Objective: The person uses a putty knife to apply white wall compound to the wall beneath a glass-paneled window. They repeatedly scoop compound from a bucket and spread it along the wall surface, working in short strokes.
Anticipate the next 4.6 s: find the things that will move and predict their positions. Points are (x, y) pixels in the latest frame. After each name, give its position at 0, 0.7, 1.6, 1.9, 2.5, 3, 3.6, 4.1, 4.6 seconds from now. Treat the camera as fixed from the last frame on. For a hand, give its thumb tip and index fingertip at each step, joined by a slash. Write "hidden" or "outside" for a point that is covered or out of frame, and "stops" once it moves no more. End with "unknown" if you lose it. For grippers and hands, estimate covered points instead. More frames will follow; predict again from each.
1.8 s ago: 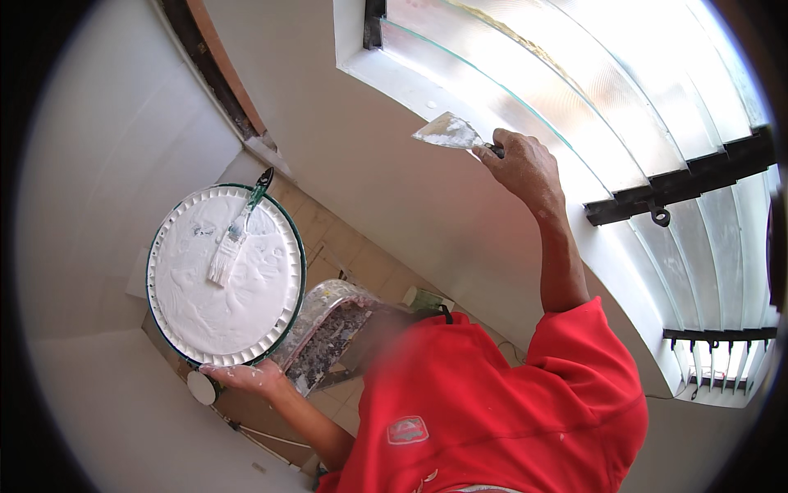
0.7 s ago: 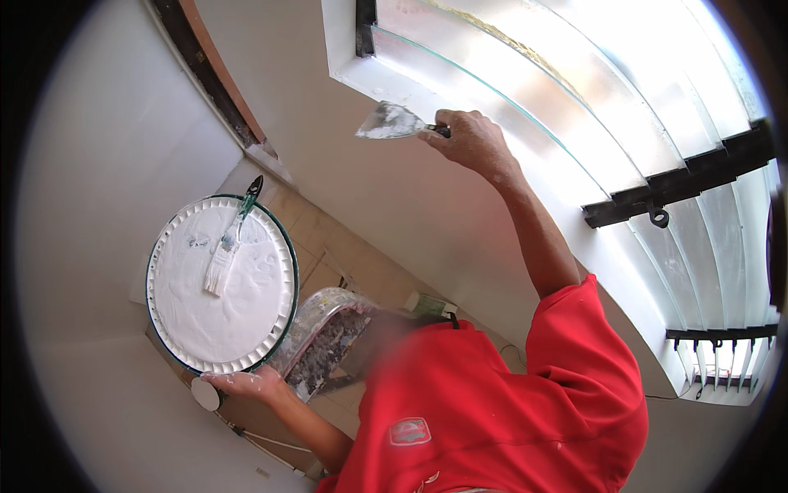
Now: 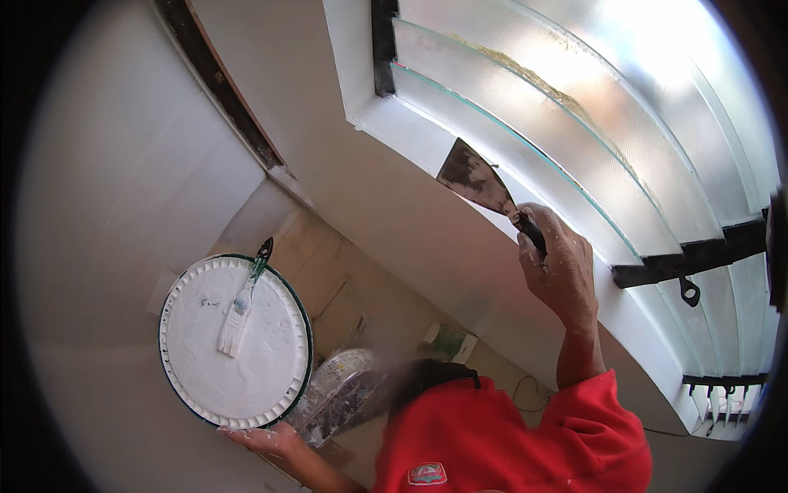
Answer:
metal putty knife with black handle: (488, 191) (413, 114) (467, 184) (472, 203) (464, 171) (499, 203) (424, 144) (422, 150) (417, 149)
left hand: (220, 428)/(214, 410) (224, 422)/(223, 404) (220, 420)/(220, 395) (218, 419)/(215, 399) (216, 419)/(215, 403) stops
right hand: (523, 237)/(523, 210) (457, 131)/(447, 122) (506, 203)/(501, 185) (506, 229)/(504, 210) (492, 187)/(487, 178) (528, 219)/(522, 208) (454, 155)/(447, 148) (458, 160)/(450, 154) (449, 161)/(444, 156)

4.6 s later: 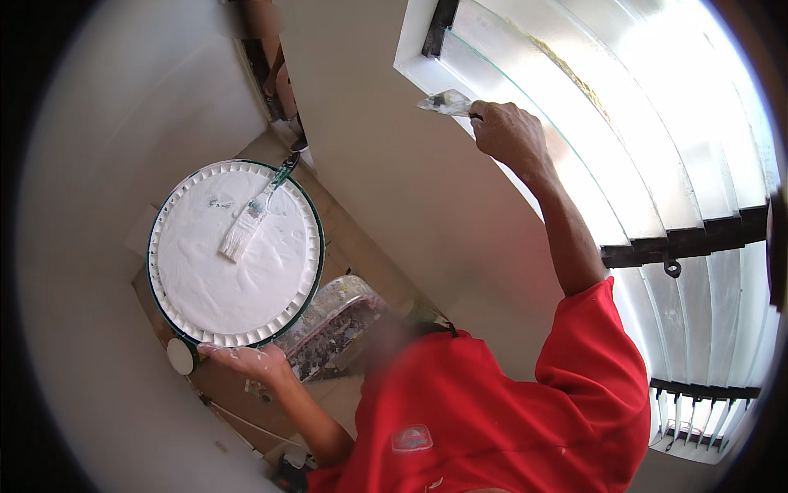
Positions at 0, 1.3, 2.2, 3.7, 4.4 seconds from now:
metal putty knife with black handle: (453, 105) (417, 92) (401, 76) (388, 74) (441, 33)
left hand: (199, 348)/(200, 325) (198, 343)/(196, 327) (198, 345)/(199, 330) (196, 345)/(196, 326) (201, 330)/(202, 306)
right hand: (481, 120)/(475, 116) (449, 105)/(446, 101) (428, 84)/(430, 81) (410, 92)/(410, 86) (452, 63)/(454, 64)

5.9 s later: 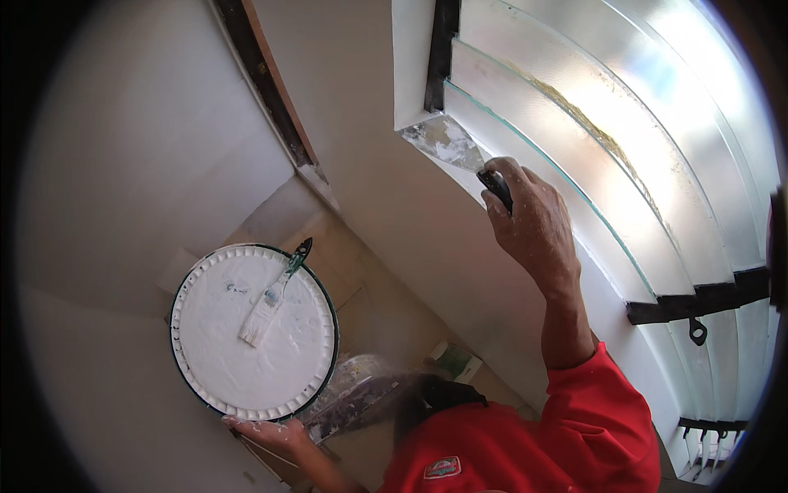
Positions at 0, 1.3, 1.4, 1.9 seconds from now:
metal putty knife with black handle: (458, 150) (423, 123) (419, 112) (422, 108)
left hand: (227, 419)/(223, 399) (236, 403)/(230, 387) (232, 403)/(229, 384) (227, 404)/(225, 385)
right hand: (490, 192)/(495, 170) (453, 104)/(447, 105) (445, 102)/(441, 102) (444, 89)/(442, 86)

